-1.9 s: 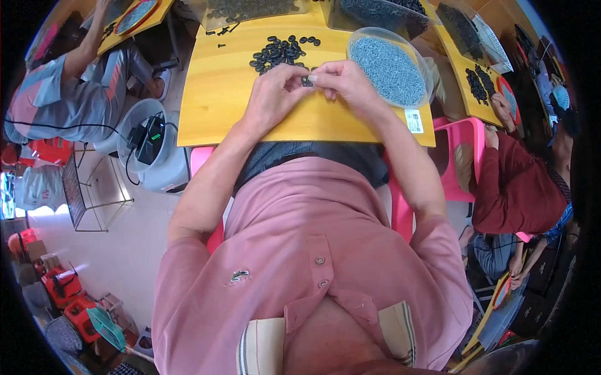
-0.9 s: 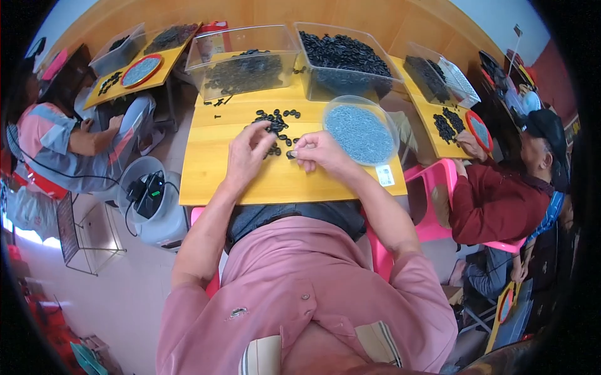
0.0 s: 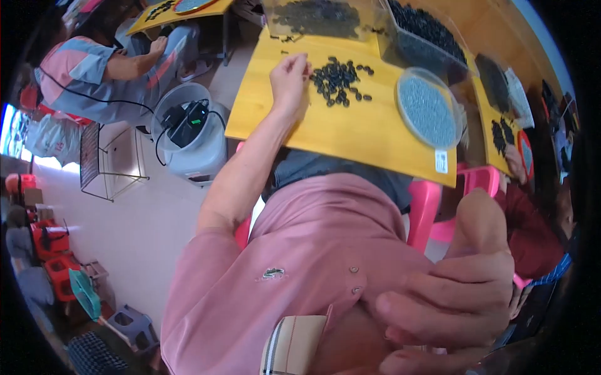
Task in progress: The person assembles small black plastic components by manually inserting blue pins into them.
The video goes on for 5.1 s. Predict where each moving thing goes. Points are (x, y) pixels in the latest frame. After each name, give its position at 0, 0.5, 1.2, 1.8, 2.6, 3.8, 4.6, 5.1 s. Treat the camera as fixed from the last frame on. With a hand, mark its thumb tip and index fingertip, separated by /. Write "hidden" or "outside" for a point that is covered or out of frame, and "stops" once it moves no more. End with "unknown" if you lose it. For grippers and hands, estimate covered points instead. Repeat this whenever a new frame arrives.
small black plastic insert: hidden hidden hidden (356, 98) (355, 101) (340, 90) stops
left hand: (303, 55)/(307, 56) (327, 72)/(325, 64) (345, 95)/(344, 84) (351, 105)/(354, 99) (350, 106)/(351, 98) (339, 91)/(342, 84) (342, 93)/(346, 88) (342, 94)/(346, 88)
right hand: (387, 330)/(374, 361) (419, 259)/(407, 274) (370, 81)/(370, 80) (364, 97)/(363, 92) (363, 101)/(362, 96) (448, 119)/(445, 117) (442, 129)/(441, 126) (444, 131)/(443, 127)

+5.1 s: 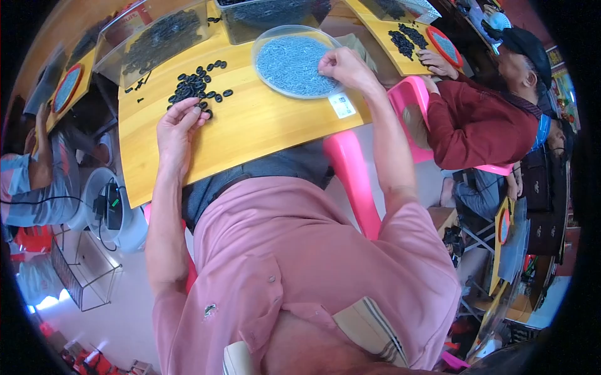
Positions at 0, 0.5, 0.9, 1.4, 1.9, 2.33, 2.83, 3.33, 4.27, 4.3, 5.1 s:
small black plastic insert: (198, 107) (199, 106) (202, 107) (209, 105) (214, 106) (215, 107) (216, 105) (217, 106) (188, 97) (185, 98) (206, 99)
tiny blue pin: hidden hidden (298, 60) (220, 95) (217, 103) (216, 105) (220, 104) (221, 104) hidden hidden hidden
left hand: (197, 108)/(198, 99) (199, 108)/(200, 100) (203, 109)/(203, 100) (210, 107)/(209, 99) (213, 109)/(213, 101) (215, 111)/(214, 102) (215, 110)/(216, 100) (217, 110)/(217, 102) (191, 102)/(189, 93) (186, 101)/(184, 93) (203, 103)/(203, 95)
right hand: (326, 72)/(324, 67) (320, 73)/(320, 71) (301, 60)/(299, 56) (222, 94)/(219, 89) (221, 102)/(217, 97) (220, 102)/(216, 99) (225, 101)/(220, 99) (225, 102)/(224, 99) (228, 79)/(228, 77) (228, 80)/(228, 76) (226, 92)/(222, 94)

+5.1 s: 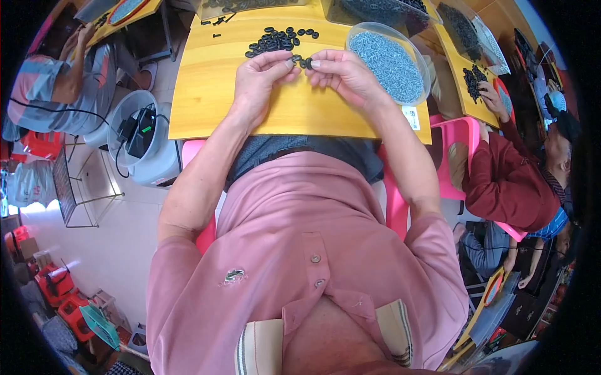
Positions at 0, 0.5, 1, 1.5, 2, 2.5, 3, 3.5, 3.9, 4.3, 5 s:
small black plastic insert: (292, 60) (294, 63) (296, 67) (296, 70) (298, 72) (298, 73) (305, 75) hidden hidden hidden hidden
black oval plastic shell: (308, 63) (310, 61) (307, 63) (304, 68) (302, 68) (302, 69) (307, 73) (307, 78) (306, 82) (305, 74) (304, 80)
left hand: (288, 62)/(289, 54) (290, 64)/(292, 57) (293, 69)/(294, 62) (294, 72)/(294, 65) (294, 72)/(295, 66) (295, 72)/(295, 66) (304, 79)/(304, 67) (306, 83)/(302, 71) (305, 90)/(300, 80) (306, 83)/(302, 67) (308, 88)/(303, 77)
right hand: (316, 61)/(309, 61) (314, 63)/(309, 62) (314, 64)/(308, 64) (310, 70)/(305, 68) (308, 70)/(304, 72) (307, 70)/(303, 72) (312, 70)/(311, 78) (309, 74)/(314, 81) (308, 78)/(315, 88) (312, 73)/(314, 81) (311, 80)/(313, 85)

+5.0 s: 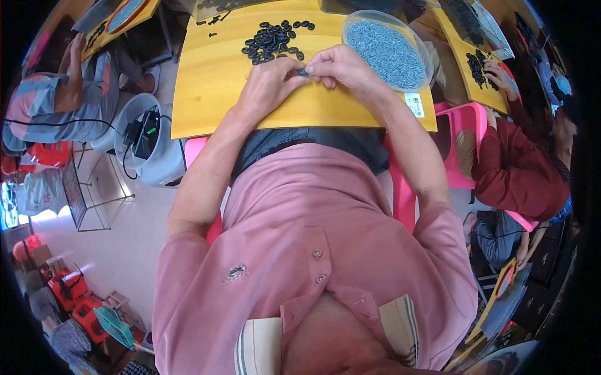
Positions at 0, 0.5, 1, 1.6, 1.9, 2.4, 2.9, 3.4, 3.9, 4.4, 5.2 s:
left hand: (307, 80)/(301, 69) (306, 75)/(299, 65) (308, 77)/(301, 64) (306, 78)/(299, 65) (309, 83)/(302, 69) (306, 85)/(304, 70) (300, 71)/(297, 58) (240, 30)/(247, 33) (252, 39)/(254, 34) (256, 41)/(260, 35) (284, 60)/(287, 52)
right hand: (309, 71)/(311, 76) (309, 65)/(311, 74) (311, 64)/(314, 73) (309, 65)/(314, 74) (309, 68)/(315, 76) (311, 72)/(313, 77) (313, 73)/(315, 78) outside (298, 60)/(299, 51) (298, 57)/(301, 53) (307, 69)/(309, 60)

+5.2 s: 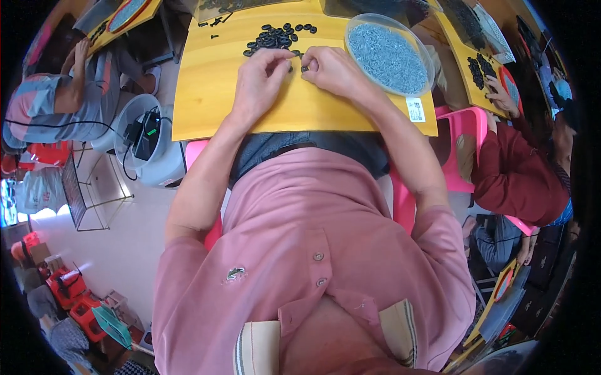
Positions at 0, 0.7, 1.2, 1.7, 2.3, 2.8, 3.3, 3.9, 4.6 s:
small black plastic piece: (304, 68) (298, 60) (293, 58) (283, 60) (283, 61) (284, 62) (285, 63) stops
right hand: (309, 73)/(311, 64) (304, 63)/(301, 58) (300, 62)/(299, 59) (375, 40)/(375, 35) (381, 64)/(381, 59) (380, 59)/(380, 54) (376, 59)/(377, 54) (377, 55)/(382, 57) (347, 51)/(342, 50)

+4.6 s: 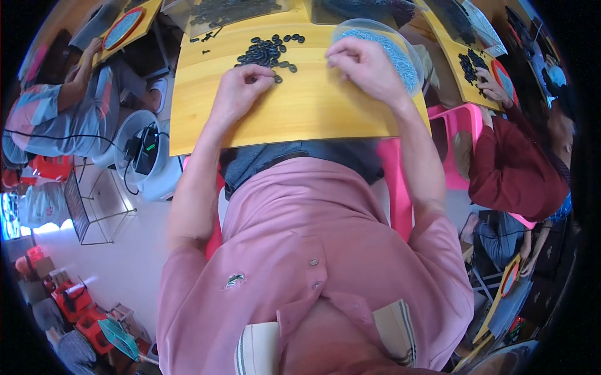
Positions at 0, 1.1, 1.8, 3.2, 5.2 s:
small black plastic piece: (277, 79) (293, 87) hidden (290, 79) (260, 59)
left hand: (269, 79)/(270, 75) (275, 84)/(272, 78) (294, 93)/(290, 88) (289, 80)/(289, 73) (255, 61)/(255, 53)
right hand: (333, 59)/(329, 58) (293, 73)/(295, 74) (313, 67)/(313, 67) (303, 73)/(300, 72) (285, 97)/(284, 90)

